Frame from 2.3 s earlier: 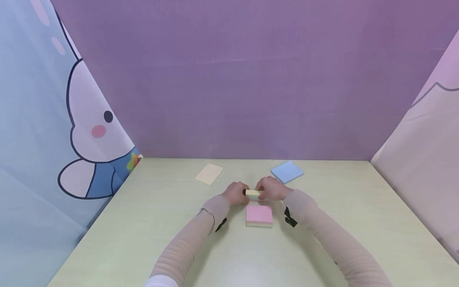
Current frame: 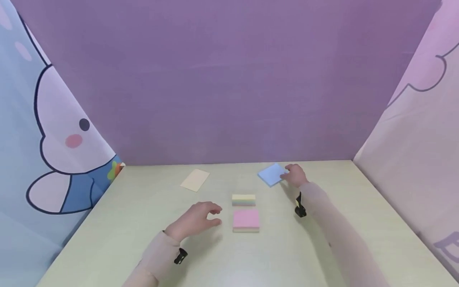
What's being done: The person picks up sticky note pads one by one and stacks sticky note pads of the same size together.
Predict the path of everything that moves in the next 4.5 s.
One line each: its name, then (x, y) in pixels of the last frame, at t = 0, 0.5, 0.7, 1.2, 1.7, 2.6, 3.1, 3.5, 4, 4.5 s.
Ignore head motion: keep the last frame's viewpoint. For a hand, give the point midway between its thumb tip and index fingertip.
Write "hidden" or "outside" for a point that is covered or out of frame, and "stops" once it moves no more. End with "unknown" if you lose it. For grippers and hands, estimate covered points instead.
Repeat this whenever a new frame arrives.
blue sticky note pad: (273, 174) (273, 174) (272, 175) (274, 181) (278, 191) (283, 208) (284, 209) (284, 209) (283, 211) (283, 213)
left hand: (219, 216) (217, 223) (218, 224) (218, 228) (223, 233) (244, 258) (276, 236) (282, 231) stops
right hand: (283, 172) (276, 175) (277, 174) (278, 179) (279, 187) (282, 203) (285, 199) (285, 199) stops

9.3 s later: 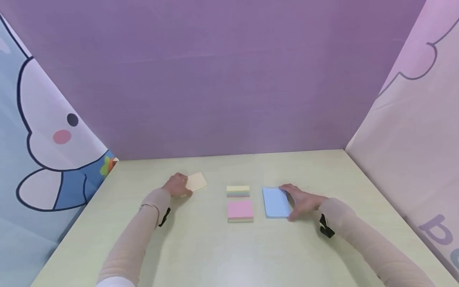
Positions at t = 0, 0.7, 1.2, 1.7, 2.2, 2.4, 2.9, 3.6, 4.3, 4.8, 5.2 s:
pale orange sticky note pad: (192, 183) (193, 186) (193, 186) (195, 187) (197, 190) (197, 190) (197, 190) (198, 192) (201, 190) (205, 197) (206, 197)
left hand: (188, 189) (190, 191) (192, 184) (195, 185) (200, 188) (197, 189) (196, 194) (197, 194) (200, 191) (205, 190) (208, 192)

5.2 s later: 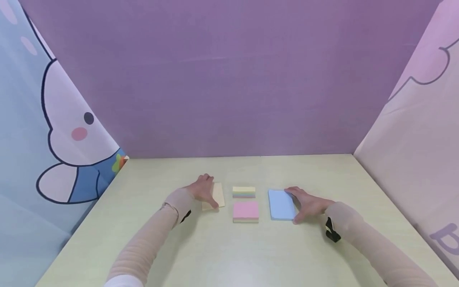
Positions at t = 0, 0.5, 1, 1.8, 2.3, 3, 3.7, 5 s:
pale orange sticky note pad: (212, 196) (212, 196) (212, 196) (216, 190) (229, 189) (253, 194) (271, 194) (279, 202)
left hand: (214, 191) (215, 194) (216, 198) (219, 192) (233, 191) (257, 195) (275, 199) (283, 205)

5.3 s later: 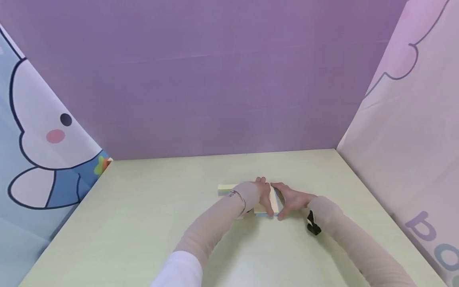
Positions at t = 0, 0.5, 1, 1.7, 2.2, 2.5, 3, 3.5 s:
left hand: (269, 202) (270, 203) (260, 198) stops

